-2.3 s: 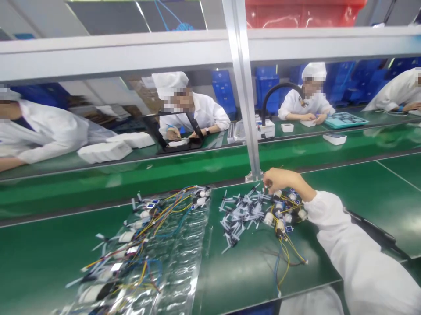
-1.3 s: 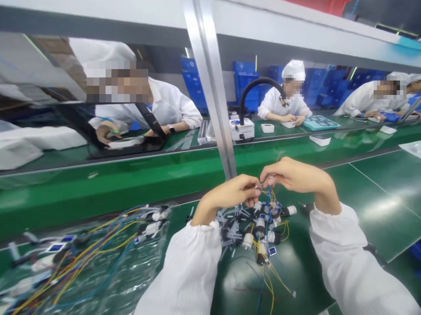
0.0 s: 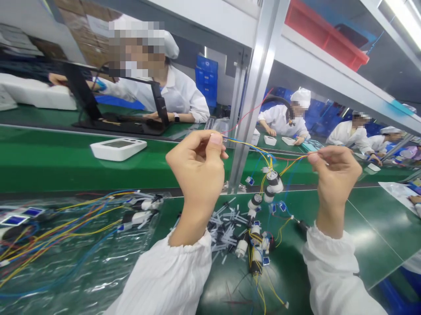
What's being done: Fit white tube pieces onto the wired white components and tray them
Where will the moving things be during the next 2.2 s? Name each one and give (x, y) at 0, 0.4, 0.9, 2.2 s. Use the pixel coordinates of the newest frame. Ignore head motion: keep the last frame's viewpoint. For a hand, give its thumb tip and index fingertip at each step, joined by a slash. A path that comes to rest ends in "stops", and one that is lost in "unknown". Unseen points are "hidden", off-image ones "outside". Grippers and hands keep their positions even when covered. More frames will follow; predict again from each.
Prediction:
white cylindrical component with coloured wires: (274, 182) (257, 194) (274, 201) (205, 205)
white cylindrical component with coloured wires: (268, 194) (269, 194) (283, 193) hidden
left hand: (221, 133)/(226, 140) (241, 151)/(244, 160) (239, 147)/(242, 156) (205, 128)/(206, 139)
right hand: (304, 154)/(314, 154) (296, 155)/(304, 158) (323, 152)/(335, 152) (244, 181)/(239, 186)

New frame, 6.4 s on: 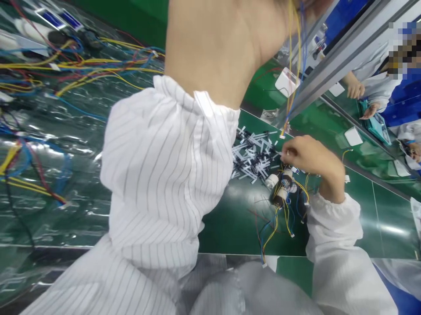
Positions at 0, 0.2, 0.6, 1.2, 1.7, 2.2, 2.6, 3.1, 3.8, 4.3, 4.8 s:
white cylindrical component with coloured wires: hidden hidden (366, 83) (363, 75) (362, 109) (356, 115) (359, 115) (342, 121) (330, 117) (323, 126) (318, 132)
white branched tube piece: (280, 153) (329, 130) outside outside outside outside outside outside (406, 123) (370, 131) (350, 133)
right hand: (285, 157)/(285, 160) (336, 126)/(332, 129) outside outside outside/(410, 111) outside/(411, 116) outside/(396, 117) (413, 103)/(382, 120) (362, 114)/(356, 116) (340, 121)/(334, 127) (326, 127)/(330, 125)

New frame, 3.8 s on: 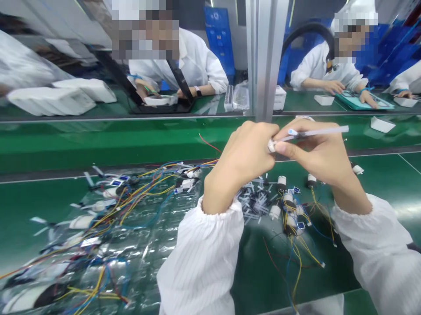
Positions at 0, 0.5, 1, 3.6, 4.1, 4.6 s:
white cylindrical component with coloured wires: (272, 146) (274, 153) (278, 156) hidden (304, 157) (312, 161)
white branched tube piece: (304, 134) (300, 142) (295, 147) hidden (303, 122) (319, 128)
left hand: (266, 152)/(270, 155) (268, 158)/(271, 159) (272, 158)/(274, 156) unknown
right hand: (270, 148)/(275, 145) (277, 147)/(277, 152) (279, 151)/(277, 150) unknown

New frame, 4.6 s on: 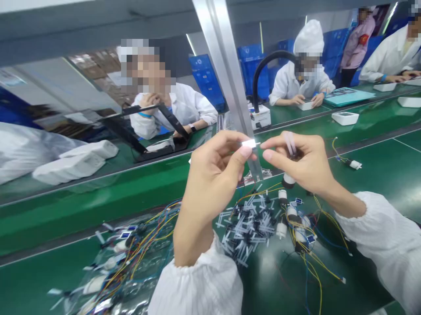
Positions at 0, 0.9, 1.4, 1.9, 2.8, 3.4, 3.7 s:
white cylindrical component with coloured wires: (289, 178) (287, 185) (280, 182) (286, 180) (287, 181) (277, 183) (284, 189)
white branched tube piece: (289, 145) (281, 150) (286, 143) (289, 142) (289, 148) (276, 154) (285, 155)
left hand: (261, 144)/(255, 146) (254, 140)/(249, 138) (259, 148)/(255, 146) (265, 151)/(261, 150) (258, 157)/(267, 156) (249, 163)/(261, 163) (252, 158)/(258, 157)
right hand: (260, 154)/(259, 151) (272, 144)/(280, 152) (259, 153)/(268, 153) (264, 148)/(267, 151) (271, 149)/(271, 157) (264, 154)/(262, 161) (266, 157)/(265, 160)

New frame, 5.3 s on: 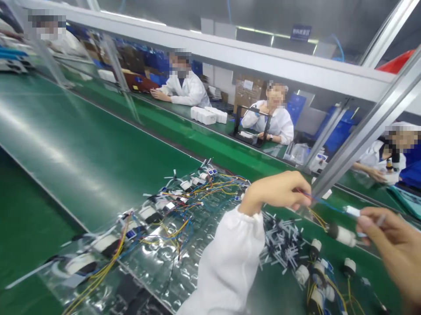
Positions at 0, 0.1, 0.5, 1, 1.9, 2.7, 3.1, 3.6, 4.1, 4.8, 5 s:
white cylindrical component with coloured wires: (342, 234) (327, 232) (265, 221) (238, 206) (235, 208) (236, 204) (237, 204) (236, 203) (235, 207) stops
white branched tube piece: (368, 229) (353, 229) hidden hidden hidden hidden hidden hidden hidden hidden hidden
left hand: (310, 206)/(304, 211) (301, 201)/(295, 207) (254, 187)/(255, 192) (238, 179)/(233, 179) (227, 186)/(229, 182) (232, 176)/(234, 176) (236, 175)/(238, 174) (236, 173)/(237, 173) (235, 181)/(237, 180) (228, 167)/(231, 161) (233, 164)/(237, 160)
right hand: (347, 222)/(347, 219) (338, 223)/(339, 219) (259, 225)/(261, 210) (231, 214)/(235, 198) (236, 210)/(233, 199) (241, 208)/(235, 196) (240, 207)/(237, 196) (237, 208)/(235, 197) (240, 208)/(233, 202) (264, 210)/(262, 197) (302, 222)/(299, 206)

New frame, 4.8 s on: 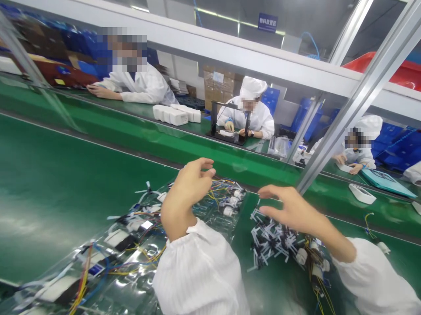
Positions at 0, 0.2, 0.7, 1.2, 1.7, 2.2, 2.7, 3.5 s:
white cylindrical component with coloured wires: hidden hidden hidden hidden hidden (332, 247) (335, 211) (316, 200)
left hand: (214, 171)/(216, 165) (220, 168)/(222, 162) (278, 175)/(274, 168) (350, 272)/(359, 286) (355, 314)/(358, 310) (362, 229)/(358, 236) (343, 177)/(343, 180) (298, 154)/(293, 156)
right hand: (260, 209)/(255, 197) (299, 213)/(294, 198) (339, 213)/(330, 195) (391, 188)/(385, 184) outside outside (328, 204)/(325, 187) (302, 202)/(301, 205)

